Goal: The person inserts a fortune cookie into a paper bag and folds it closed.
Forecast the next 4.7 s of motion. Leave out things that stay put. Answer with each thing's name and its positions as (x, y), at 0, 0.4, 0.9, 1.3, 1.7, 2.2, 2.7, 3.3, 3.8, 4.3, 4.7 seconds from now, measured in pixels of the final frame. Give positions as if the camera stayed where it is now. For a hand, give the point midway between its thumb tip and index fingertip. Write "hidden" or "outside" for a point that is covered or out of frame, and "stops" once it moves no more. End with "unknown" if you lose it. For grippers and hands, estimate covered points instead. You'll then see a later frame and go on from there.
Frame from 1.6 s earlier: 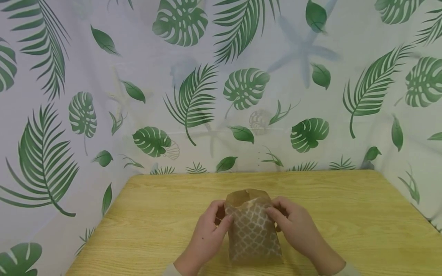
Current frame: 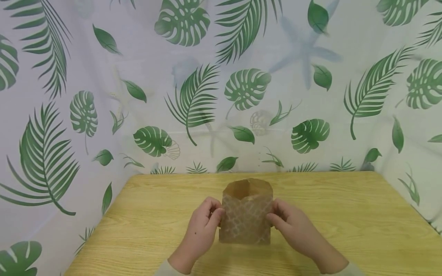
brown patterned paper bag: (246, 215) (243, 212) (247, 203) (246, 199) (251, 208) (249, 217) (248, 220) (249, 221) (249, 233) (248, 235) (246, 241)
left hand: (230, 204) (229, 202) (237, 209) (233, 207) (237, 211) (234, 207) (236, 210) (238, 202) (239, 215) (231, 213) (244, 213)

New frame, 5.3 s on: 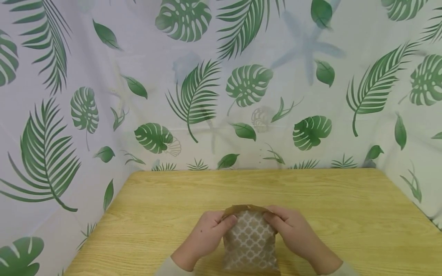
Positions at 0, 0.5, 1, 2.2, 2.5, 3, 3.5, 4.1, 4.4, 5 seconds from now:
brown patterned paper bag: (250, 241) (252, 247) (268, 247) (256, 249) (256, 252) (254, 255) (252, 255) (251, 256) (248, 253) (253, 250)
left hand: (242, 214) (246, 212) (238, 211) (241, 214) (247, 222) (250, 227) (248, 223) (249, 225) (246, 222) (240, 220)
right hand: (264, 208) (262, 209) (275, 208) (269, 214) (266, 217) (255, 224) (257, 220) (257, 221) (262, 216) (266, 212)

